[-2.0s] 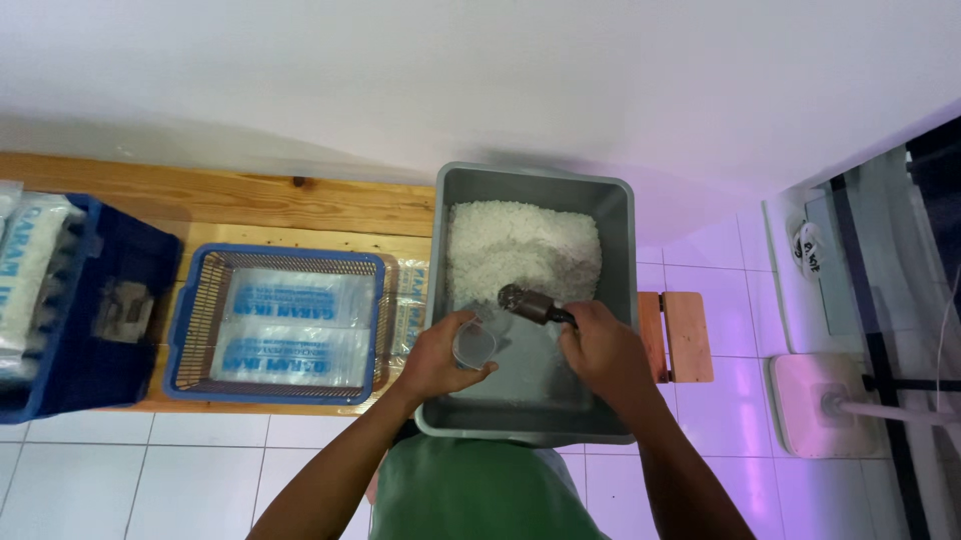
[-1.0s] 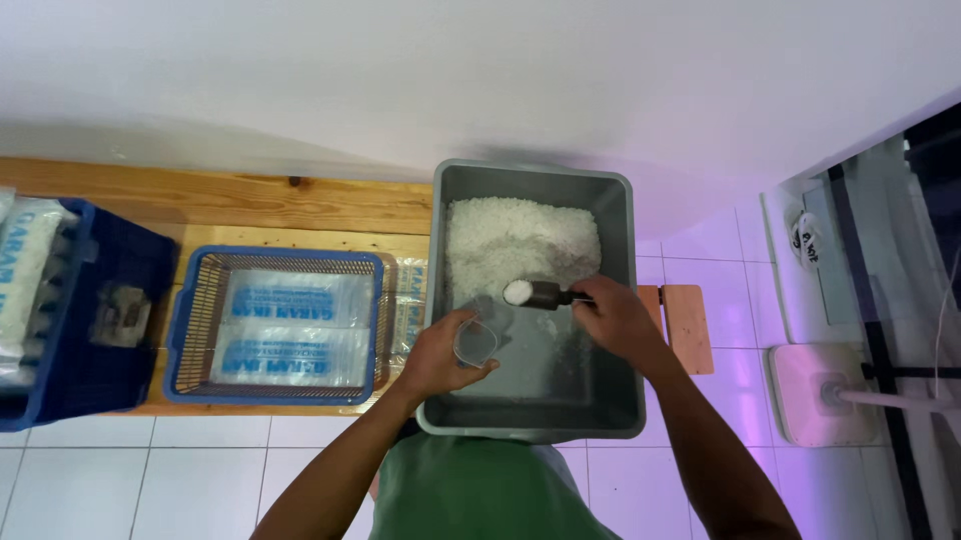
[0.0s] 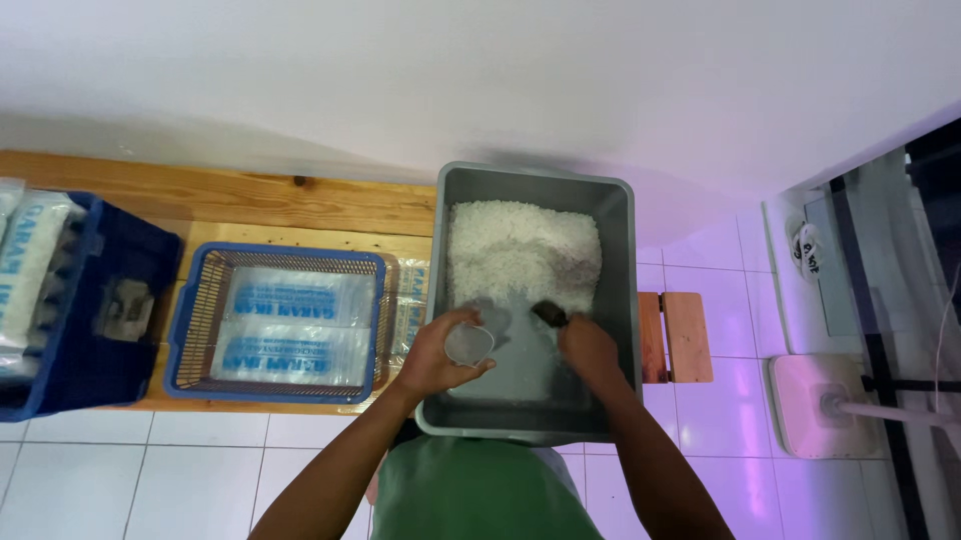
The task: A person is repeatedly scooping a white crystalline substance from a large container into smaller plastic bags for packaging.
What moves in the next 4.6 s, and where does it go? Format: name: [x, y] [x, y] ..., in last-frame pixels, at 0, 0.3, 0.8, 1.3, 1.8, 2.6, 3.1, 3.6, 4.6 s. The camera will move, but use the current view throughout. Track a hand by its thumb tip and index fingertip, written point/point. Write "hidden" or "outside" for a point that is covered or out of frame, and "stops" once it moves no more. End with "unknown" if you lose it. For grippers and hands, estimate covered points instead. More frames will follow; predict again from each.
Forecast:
dark brown scoop: [551, 314] [535, 277] [563, 310] [500, 343] [534, 316] [557, 306] [500, 338] [525, 326] [531, 321]
right hand: [566, 332]/[575, 322] [545, 294]/[555, 287] [595, 324]/[591, 314] [527, 361]/[527, 341] [548, 334]/[554, 331] [590, 318]/[584, 297] [524, 353]/[529, 333] [544, 343]/[548, 346] [566, 324]/[564, 309]

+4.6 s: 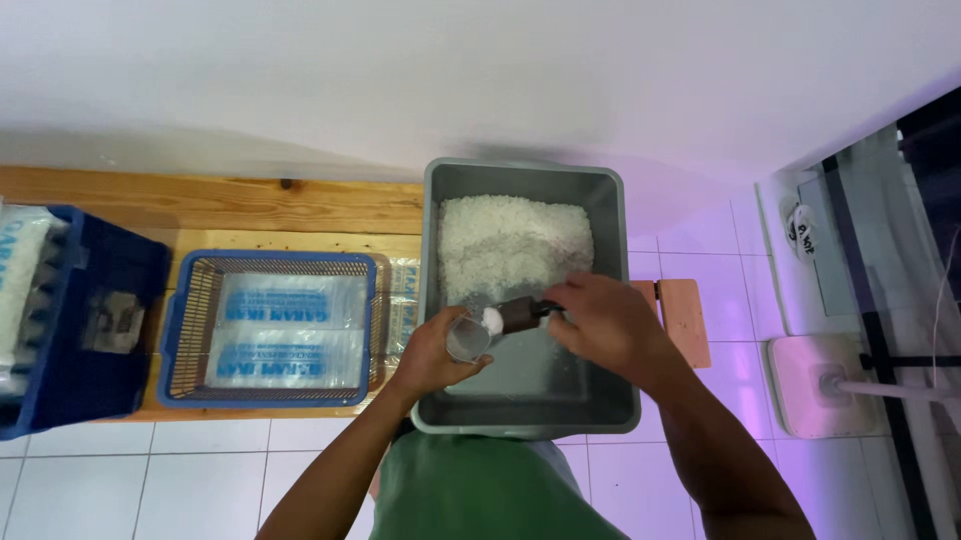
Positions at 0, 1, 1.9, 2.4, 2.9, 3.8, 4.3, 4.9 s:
dark brown scoop: [518, 315] [534, 275] [512, 326] [530, 307] [509, 271] [488, 332] [537, 308] [507, 280]
right hand: [553, 316]/[551, 301] [551, 292]/[558, 283] [541, 330]/[548, 322] [560, 320]/[562, 307] [520, 285]/[527, 285] [507, 351]/[522, 337] [555, 318]/[563, 314] [527, 292]/[529, 289]

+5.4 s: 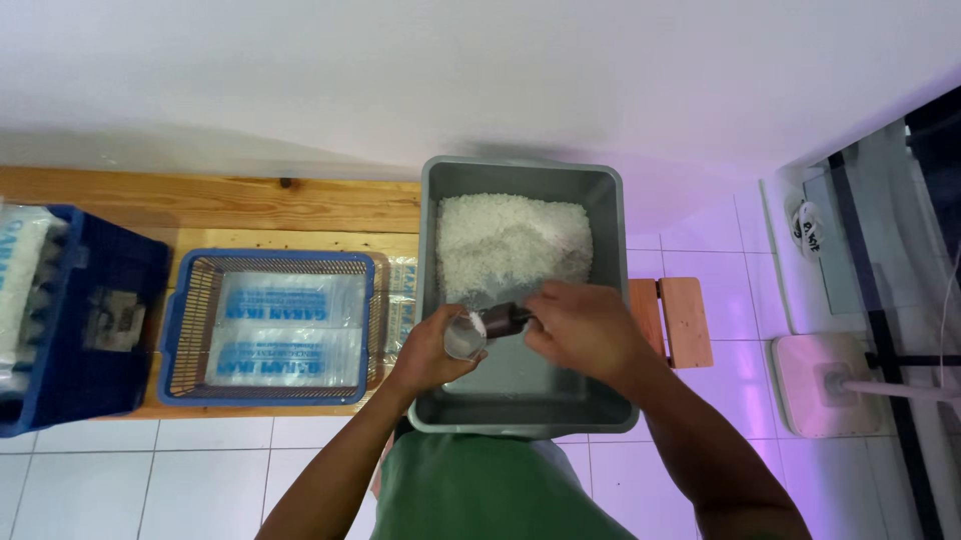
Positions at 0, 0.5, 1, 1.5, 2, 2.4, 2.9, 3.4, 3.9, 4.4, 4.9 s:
dark brown scoop: [503, 320] [536, 289] [524, 263] [552, 286] [486, 331] [532, 309] [467, 278] [528, 296] [491, 331] [497, 329] [470, 281]
right hand: [530, 324]/[543, 321] [562, 308]/[569, 294] [534, 278]/[544, 274] [580, 296]/[580, 282] [506, 338]/[514, 330] [550, 319]/[556, 316] [479, 293]/[486, 294] [559, 296]/[556, 282] [515, 341]/[515, 328] [510, 335]/[513, 341] [483, 297]/[486, 301]

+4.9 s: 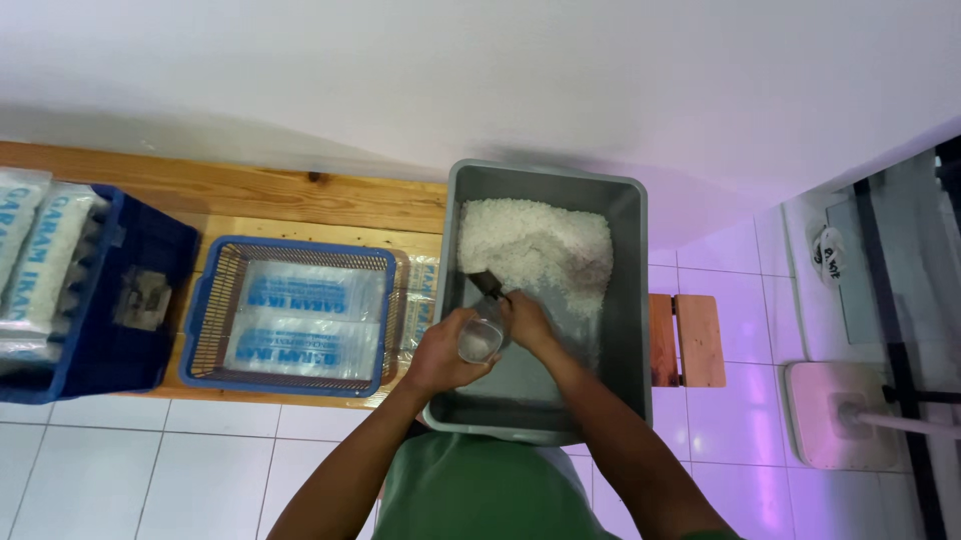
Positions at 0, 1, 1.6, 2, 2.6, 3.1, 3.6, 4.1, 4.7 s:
dark brown scoop: [486, 283] [521, 325] [498, 285] [518, 282] [512, 329] [545, 309] [520, 269] [565, 303] [513, 337]
right hand: [499, 300]/[501, 304] [552, 338]/[565, 328] [512, 297]/[512, 317] [533, 292]/[540, 290] [534, 342]/[555, 334] [568, 321]/[578, 329] [539, 279]/[536, 294] [591, 311]/[596, 302] [538, 347]/[553, 341]

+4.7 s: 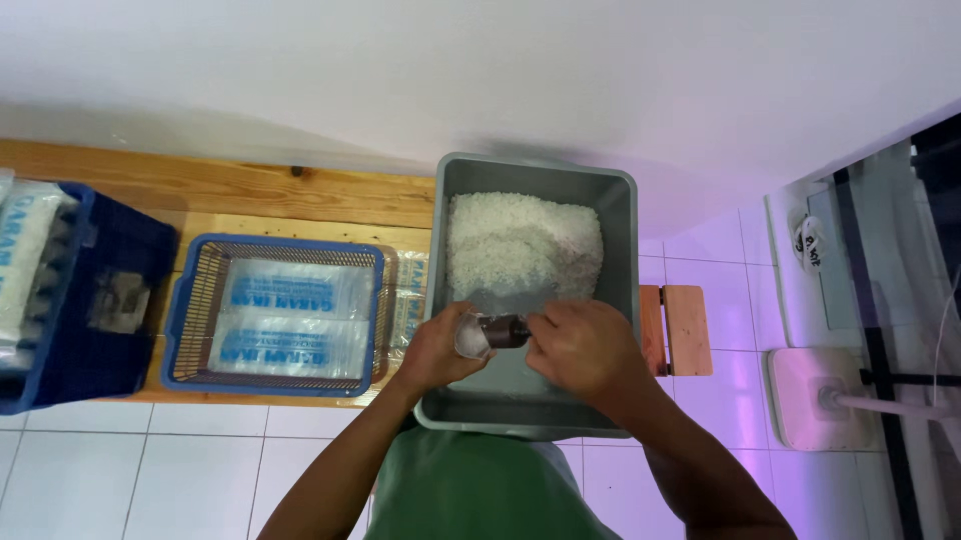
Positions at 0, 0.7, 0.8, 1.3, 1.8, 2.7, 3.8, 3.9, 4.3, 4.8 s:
dark brown scoop: [505, 332] [512, 260] [513, 259] [555, 291] [504, 331] [502, 266] [540, 299] [558, 301] [548, 273] [554, 275]
right hand: [529, 341]/[544, 334] [523, 272]/[528, 281] [524, 269]/[530, 277] [582, 298]/[585, 286] [517, 347]/[538, 333] [520, 279]/[519, 294] [568, 319]/[575, 311] [576, 317]/[587, 315] [555, 289]/[565, 290] [571, 292]/[577, 292]

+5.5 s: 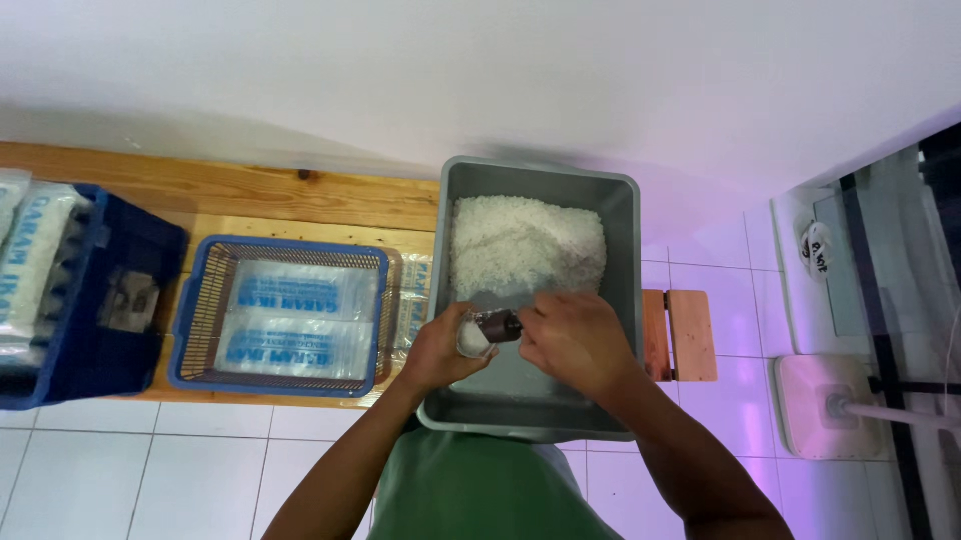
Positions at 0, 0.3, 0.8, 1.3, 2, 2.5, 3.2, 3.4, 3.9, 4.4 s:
dark brown scoop: [499, 326] [542, 295] [510, 261] [553, 277] [499, 328] [561, 314] [598, 353] stops
clear plastic bag with blue print: [473, 337] [479, 335] [478, 334] [479, 335] [474, 337] [476, 333] [510, 323] [531, 314] [528, 343] [517, 343]
left hand: [491, 354]/[475, 309] [492, 355]/[475, 308] [492, 352]/[476, 309] [493, 353]/[477, 309] [492, 352]/[475, 305] [491, 351]/[473, 306] [544, 328]/[495, 287] [564, 329]/[501, 262] [545, 330]/[508, 282] [534, 370]/[521, 332]
right hand: [522, 333]/[541, 331] [567, 309]/[576, 301] [522, 272]/[524, 287] [575, 286]/[579, 286] [521, 336]/[544, 331] [577, 331]/[582, 323] [487, 391]/[510, 321] [501, 360]/[515, 316] [515, 382]/[512, 358] [549, 350]/[546, 343]

